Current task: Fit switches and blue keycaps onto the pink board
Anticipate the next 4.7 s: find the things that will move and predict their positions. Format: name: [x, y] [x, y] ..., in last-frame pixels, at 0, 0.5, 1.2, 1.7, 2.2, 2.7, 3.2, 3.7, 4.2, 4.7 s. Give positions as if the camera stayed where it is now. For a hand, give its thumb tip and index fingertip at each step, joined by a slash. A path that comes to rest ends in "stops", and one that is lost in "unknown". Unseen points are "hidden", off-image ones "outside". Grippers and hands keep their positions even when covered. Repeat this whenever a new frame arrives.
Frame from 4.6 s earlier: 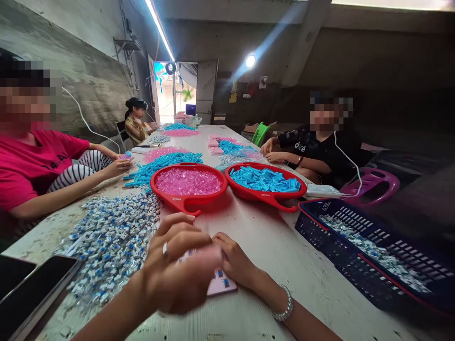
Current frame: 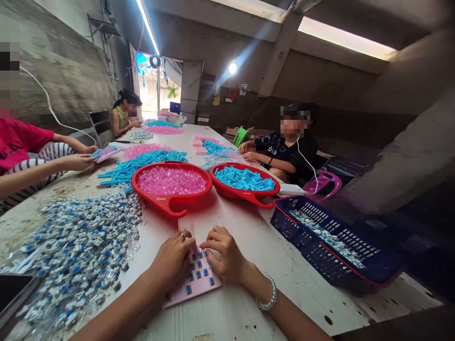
pink keyboard board with blue switches: [191, 276] [189, 276] [189, 277] [190, 275] [190, 274] [190, 262] [198, 248] [198, 248] [199, 254] [201, 256]
left hand: [183, 251]/[196, 250] [181, 253]/[195, 250] [183, 253]/[195, 254] [184, 254]/[194, 256] [185, 245]/[191, 240] [190, 242]/[193, 240] [194, 242]/[184, 235] [197, 242]/[183, 236] [197, 244]/[186, 221] [202, 258]/[194, 245]
right hand: [208, 249]/[200, 249] [205, 255]/[200, 259] [204, 254]/[200, 261] [205, 256]/[202, 265] [211, 240]/[203, 241] [202, 240]/[201, 239] [204, 249]/[206, 243] [205, 248]/[207, 245] [209, 241]/[209, 227] [205, 261]/[207, 233]

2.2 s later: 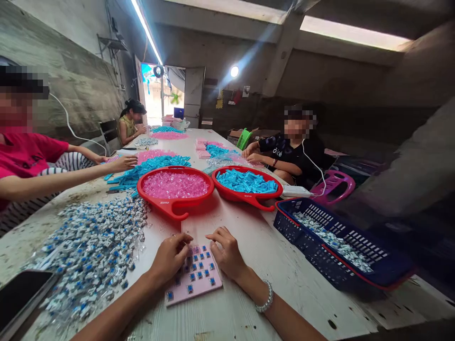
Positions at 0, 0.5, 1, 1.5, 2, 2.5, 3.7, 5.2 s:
pink keyboard board with blue switches: [192, 274] [192, 262] [199, 249] [198, 249] [200, 255] [201, 256] [202, 253] [189, 271]
left hand: [187, 246]/[193, 242] [191, 243]/[194, 241] [195, 243]/[186, 236] [197, 243]/[185, 238] [197, 245]/[188, 223] [202, 258]/[195, 246] [203, 260]/[199, 250] [175, 236]/[174, 247]
right hand: [212, 242]/[204, 242] [202, 242]/[202, 241] [204, 250]/[206, 244] [205, 249]/[207, 246] [209, 243]/[210, 229] [205, 261]/[207, 235] [204, 259]/[205, 248] [176, 269]/[174, 258]

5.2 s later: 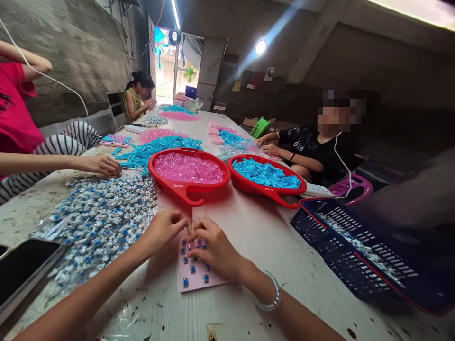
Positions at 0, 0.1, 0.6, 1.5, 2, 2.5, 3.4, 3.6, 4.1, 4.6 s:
left hand: [188, 222]/[186, 233] [182, 233]/[178, 243] [183, 246]/[178, 254] [185, 250]/[179, 260] [187, 251]/[174, 260] [167, 195]/[199, 199] [152, 205]/[204, 206] [141, 201]/[200, 205] [138, 202]/[202, 209] [156, 208]/[218, 230]
right hand: [187, 257]/[187, 245] [182, 259]/[182, 246] [184, 255]/[181, 248] [187, 253]/[187, 254] [185, 246]/[182, 249] [207, 241]/[194, 240] [227, 247]/[224, 245] [257, 210]/[223, 207] [263, 203]/[224, 207] [275, 221]/[267, 253]

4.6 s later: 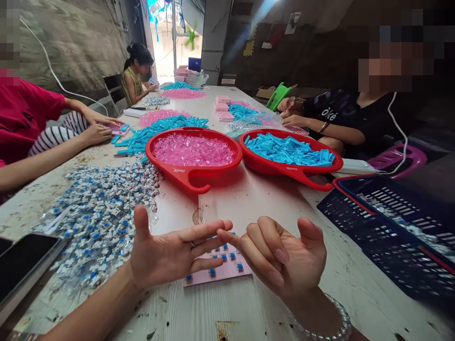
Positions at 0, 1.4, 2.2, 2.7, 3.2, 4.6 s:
left hand: [144, 200]/[224, 224] [155, 236]/[226, 220] [154, 234]/[230, 223] [150, 198]/[226, 229] [160, 198]/[228, 233] [159, 198]/[227, 233]
right hand: [308, 214]/[294, 257] [297, 203]/[288, 249] [302, 208]/[290, 255] [230, 233]/[221, 229] [228, 230]/[221, 235] [227, 228]/[222, 235]

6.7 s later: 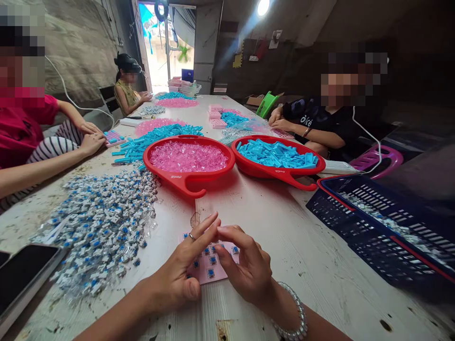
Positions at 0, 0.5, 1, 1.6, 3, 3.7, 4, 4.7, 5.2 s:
pink keyboard board with blue switches: [213, 257] [213, 257] [213, 257] [213, 257] [204, 263] [206, 263] stops
left hand: [196, 283]/[219, 226] [199, 283]/[216, 225] [217, 297]/[221, 230] [198, 224]/[196, 228] [186, 227]/[194, 227] [194, 238]/[201, 233] [191, 237]/[198, 230] [191, 243]/[199, 230] [195, 241]/[199, 232]
right hand: [220, 247]/[219, 229] [223, 245]/[219, 226] [224, 242]/[226, 230] [233, 194]/[238, 192] [200, 238]/[197, 237] [204, 246]/[196, 241] [205, 243]/[202, 237] [197, 247]/[197, 244] [197, 246]/[193, 244]

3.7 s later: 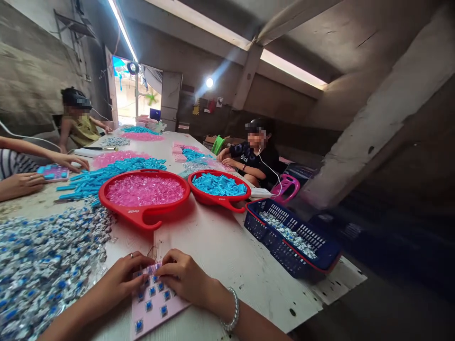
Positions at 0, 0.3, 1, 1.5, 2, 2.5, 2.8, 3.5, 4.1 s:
pink keyboard board with blue switches: [159, 296] [158, 294] [161, 294] [160, 294] [159, 296] [159, 294] [158, 294] [161, 292] [170, 284]
left hand: [150, 273]/[158, 266] [147, 271]/[155, 263] [147, 278]/[156, 264] [152, 276]/[157, 266] [152, 276]/[157, 265] [151, 279]/[158, 266] [151, 278]/[159, 267] [151, 275]/[161, 256] [156, 274]/[161, 261]
right hand: [159, 279]/[152, 276] [161, 276]/[158, 269] [152, 282]/[152, 278] [152, 281]/[148, 279] [159, 285]/[150, 290] [157, 287]/[150, 296] [156, 284]/[151, 297] [162, 275]/[155, 280] [176, 244]/[174, 246]

